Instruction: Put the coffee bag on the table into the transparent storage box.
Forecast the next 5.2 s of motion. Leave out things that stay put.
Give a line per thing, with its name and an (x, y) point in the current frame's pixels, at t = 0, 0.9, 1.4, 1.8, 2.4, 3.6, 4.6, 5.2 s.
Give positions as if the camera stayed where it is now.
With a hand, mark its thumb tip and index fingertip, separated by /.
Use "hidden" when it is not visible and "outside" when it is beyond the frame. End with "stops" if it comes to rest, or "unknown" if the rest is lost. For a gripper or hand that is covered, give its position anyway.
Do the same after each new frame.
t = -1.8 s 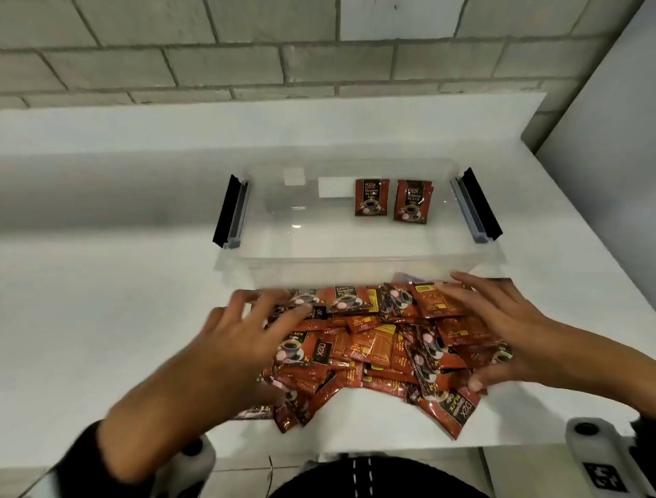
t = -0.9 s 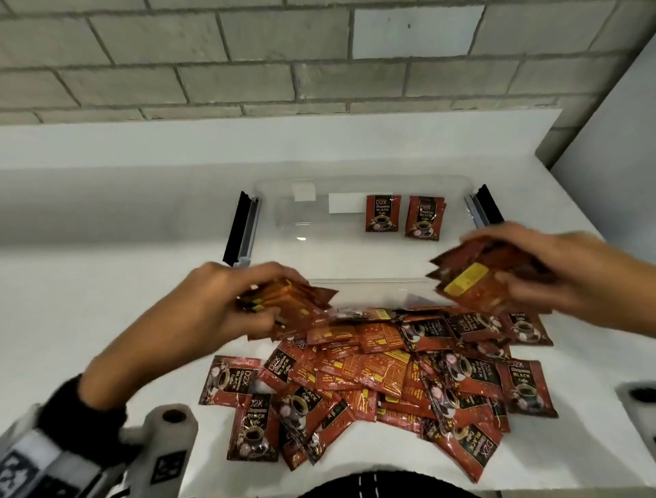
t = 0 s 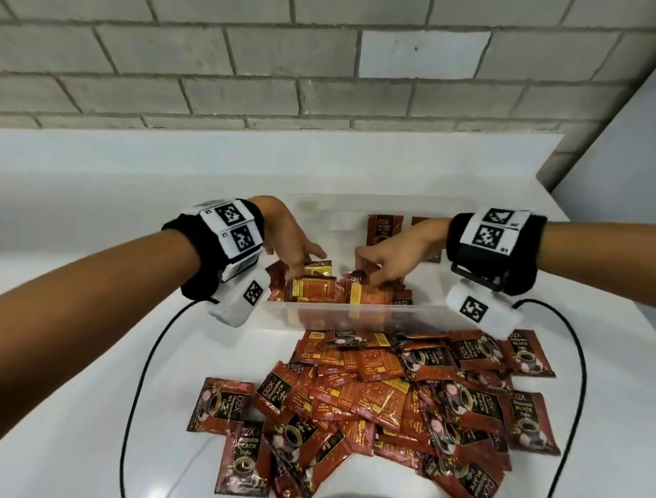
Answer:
bunch of red coffee sachets: (305, 284) (311, 300) (311, 300) (311, 300) (311, 300) hidden hidden hidden
bunch of red coffee sachets: (371, 290) (379, 305) (379, 305) (379, 305) (379, 305) hidden hidden hidden
bunch of red coffee sachets: hidden hidden (319, 386) (321, 368) (318, 235) (303, 289) stops
bunch of red coffee sachets: hidden hidden (465, 424) (463, 394) (447, 259) (379, 290) stops
bunch of red coffee sachets: hidden hidden hidden hidden hidden (250, 445) (242, 417) (260, 383)
bunch of red coffee sachets: hidden hidden hidden hidden hidden hidden (505, 340) (529, 440)
left hand: (286, 279)/(321, 260) (305, 464)/(369, 399) (290, 478)/(338, 411) (306, 369)/(331, 349) (310, 217)/(325, 197) (250, 343)/(258, 313) (261, 432)/(233, 402) (289, 369)/(262, 376)
right hand: (366, 286)/(363, 275) (524, 482)/(449, 374) outside/(428, 397) outside/(444, 382) (463, 251)/(448, 202) (547, 317)/(531, 312) (496, 353)/(501, 345) (533, 429)/(530, 413)

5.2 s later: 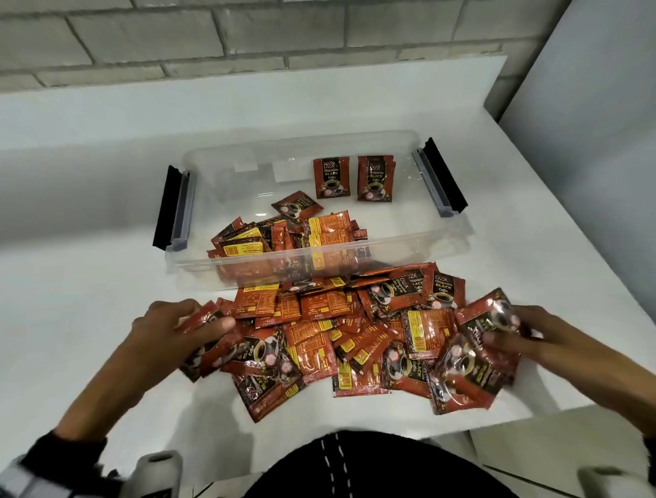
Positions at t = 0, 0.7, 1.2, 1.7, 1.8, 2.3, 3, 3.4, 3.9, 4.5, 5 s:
bunch of red coffee sachets: (210, 340) (228, 350) (184, 316) (231, 186) (242, 200) (245, 237) (242, 229) (242, 229) (242, 229) hidden hidden
bunch of red coffee sachets: (477, 349) (432, 385) (453, 352) (404, 179) (362, 168) (311, 215) (318, 221) (318, 221) (318, 221) hidden hidden
bunch of red coffee sachets: hidden hidden hidden hidden hidden hidden hidden (299, 304) (307, 301) (246, 226) (233, 191)
bunch of red coffee sachets: hidden hidden hidden hidden hidden hidden hidden (386, 293) (376, 300) (386, 232) (315, 183)
left hand: (239, 322)/(219, 335) (252, 330)/(234, 330) (195, 319)/(189, 296) (257, 175)/(260, 153) (263, 194)/(269, 177) (267, 237)/(262, 175) (243, 225)/(248, 192) (306, 340)/(322, 277) (324, 323)/(349, 285) (248, 223)/(263, 164) (226, 162)/(257, 139)
right hand: (479, 338)/(476, 326) (422, 405)/(432, 346) (449, 384)/(443, 338) (409, 217)/(378, 178) (368, 189)/(341, 159) (316, 239)/(308, 203) (346, 192)/(327, 190) (396, 312)/(377, 267) (394, 338)/(370, 296) (396, 243)/(386, 229) (307, 178)/(307, 176)

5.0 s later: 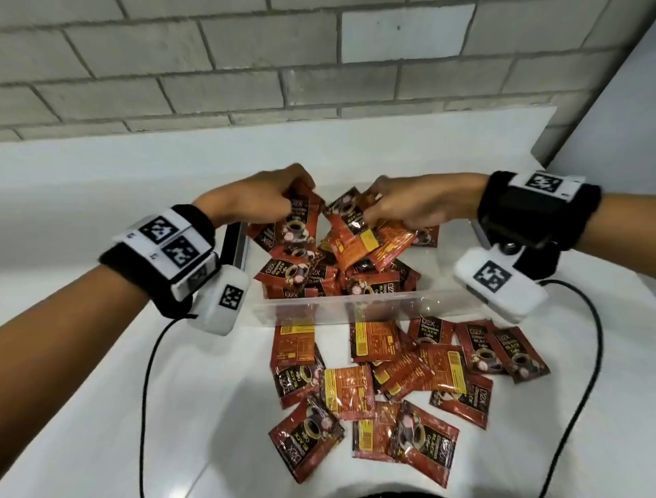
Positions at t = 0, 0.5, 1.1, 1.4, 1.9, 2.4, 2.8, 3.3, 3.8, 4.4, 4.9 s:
bunch of red coffee sachets: (290, 234) (290, 247) (300, 244) (300, 244) (300, 244) (300, 244) (300, 244) (300, 244) (300, 244) hidden hidden
bunch of red coffee sachets: (367, 230) (346, 260) (358, 251) (358, 251) (358, 251) (358, 251) (358, 251) (358, 251) (358, 251) hidden hidden
bunch of red coffee sachets: hidden hidden (310, 398) (313, 397) (332, 401) (314, 416) (331, 414) (340, 415) (346, 419) (297, 267) (296, 234)
bunch of red coffee sachets: hidden hidden (464, 363) (467, 367) (424, 400) (420, 401) (413, 411) (420, 417) (421, 420) (398, 288) (341, 240)
heap of red coffee sachets: (379, 385) (379, 385) (379, 385) (379, 385) (378, 399) (369, 415) (373, 408) (377, 407) (386, 413) hidden hidden
left hand: (286, 208)/(315, 187) (293, 239)/(314, 208) (306, 264)/(323, 245) (309, 446)/(330, 346) (361, 441)/(352, 333) (329, 429)/(345, 350) (336, 447)/(347, 349) (361, 443)/(339, 378) (354, 429)/(351, 411) (301, 277)/(312, 254) (304, 239)/(298, 232)
right hand: (361, 225)/(358, 222) (329, 249)/(332, 251) (431, 276)/(404, 277) (475, 396)/(455, 331) (408, 384)/(399, 326) (416, 411)/(411, 343) (410, 486)/(395, 357) (402, 430)/(393, 380) (401, 421)/(405, 380) (408, 291)/(394, 288) (331, 228)/(335, 238)

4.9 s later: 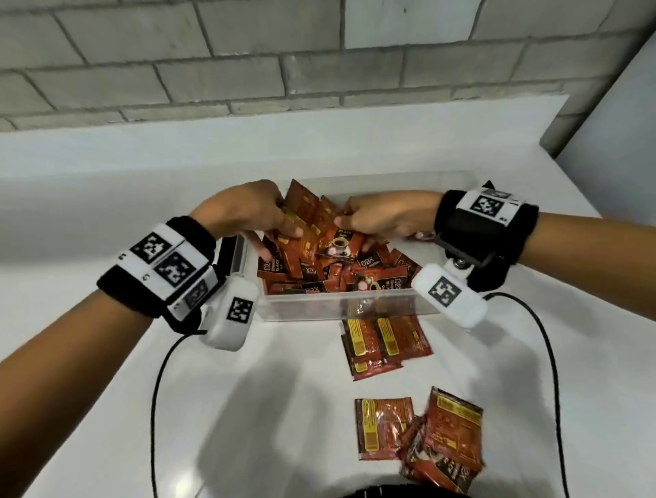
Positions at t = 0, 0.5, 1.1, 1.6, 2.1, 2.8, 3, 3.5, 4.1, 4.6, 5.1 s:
bunch of red coffee sachets: (297, 228) (312, 238) (322, 237) (322, 237) (322, 237) (322, 237) (322, 237) hidden hidden hidden hidden
bunch of red coffee sachets: (343, 234) (357, 238) (361, 233) (361, 233) (361, 233) (361, 233) (361, 233) hidden hidden hidden hidden
bunch of red coffee sachets: (384, 344) (384, 344) (391, 334) (382, 328) (335, 372) (317, 355) (303, 315) (292, 245) (301, 253) hidden hidden
bunch of red coffee sachets: (441, 439) (441, 439) (433, 448) (446, 390) (396, 426) (417, 397) (420, 336) (339, 246) (352, 248) (322, 241) hidden
heap of red coffee sachets: hidden hidden hidden hidden hidden hidden hidden (337, 261) (333, 257) (310, 253) (323, 267)
left hand: (305, 233)/(299, 226) (301, 231)/(295, 219) (398, 383)/(431, 339) (366, 354)/(394, 321) (342, 365)/(360, 309) (321, 338)/(338, 308) (305, 289)/(324, 263) (283, 218)/(297, 205) (308, 249)/(305, 210) (306, 241)/(307, 208) (384, 240)/(394, 243)
right hand: (333, 222)/(337, 232) (355, 222)/(350, 225) outside/(385, 428) (449, 417)/(420, 365) (384, 412)/(368, 368) (393, 407)/(405, 379) (401, 331)/(392, 304) (318, 236)/(331, 252) (372, 218)/(383, 236) (312, 232)/(317, 262) (392, 264)/(385, 269)

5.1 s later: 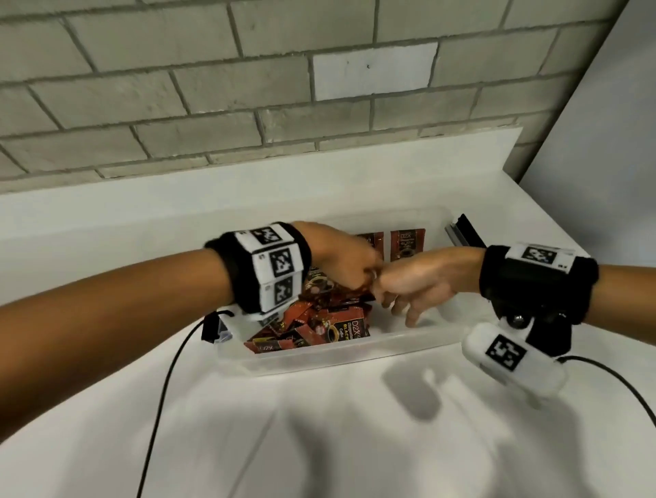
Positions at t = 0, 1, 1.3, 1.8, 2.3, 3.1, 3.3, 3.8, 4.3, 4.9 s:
heap of red coffee sachets: (313, 313) (303, 298) (304, 302) (303, 303) (291, 302) (293, 303) (298, 300) (294, 298) (293, 298) (296, 303)
red coffee sachet: hidden (419, 283) (419, 284) (420, 296) (423, 306) (395, 294) (391, 295) hidden hidden hidden
left hand: (371, 281)/(381, 282) (332, 292)/(333, 288) (306, 293)/(316, 288) (279, 273)/(301, 274) (219, 281)/(211, 247) (275, 316)/(294, 251) (272, 335)/(298, 268) (280, 304)/(279, 256) (282, 300)/(277, 245) (316, 307)/(301, 245)
right hand: (381, 305)/(375, 310) (422, 276)/(431, 278) (422, 290)/(430, 279) (414, 294)/(422, 276) (416, 307)/(424, 283) (391, 293)/(379, 263) (384, 293)/(383, 273) (336, 295)/(323, 301) (345, 293)/(327, 297) (343, 305)/(330, 297)

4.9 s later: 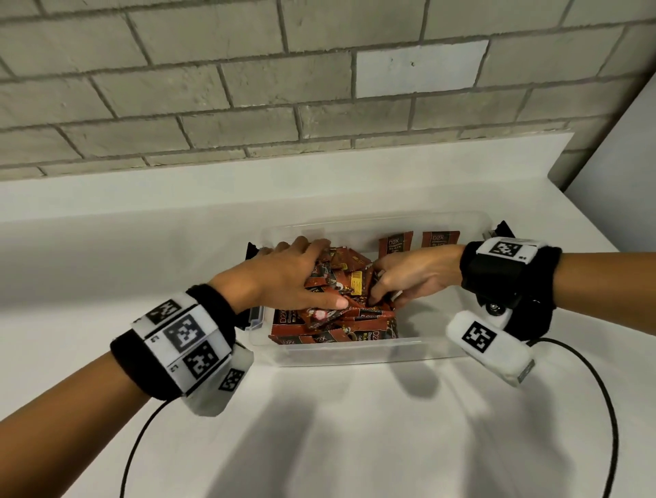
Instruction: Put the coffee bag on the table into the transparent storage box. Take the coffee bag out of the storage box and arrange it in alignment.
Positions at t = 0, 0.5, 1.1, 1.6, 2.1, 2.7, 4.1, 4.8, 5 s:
heap of red coffee sachets: (333, 298) (324, 329) stops
bunch of red coffee sachets: hidden (328, 279) (292, 222) (358, 315) (409, 354) (386, 347) (373, 358) (370, 351) (372, 346)
red coffee sachet: hidden (398, 290) (393, 236) (375, 273) (399, 313) (429, 280) (437, 353) (468, 288) (446, 315)
left hand: (345, 304)/(333, 241) (344, 321)/(326, 261) (289, 224)/(292, 195) (356, 272)/(368, 242) (416, 321)/(437, 294) (389, 304)/(408, 293) (409, 338)/(398, 307) (399, 333)/(386, 301) (406, 324)/(393, 296)
right hand: (372, 305)/(359, 296) (393, 288)/(381, 274) (395, 238)/(376, 221) (375, 268)/(363, 234) (398, 301)/(373, 273) (426, 309)/(423, 273) (434, 342)/(398, 291) (474, 284)/(455, 277) (450, 307)/(435, 302)

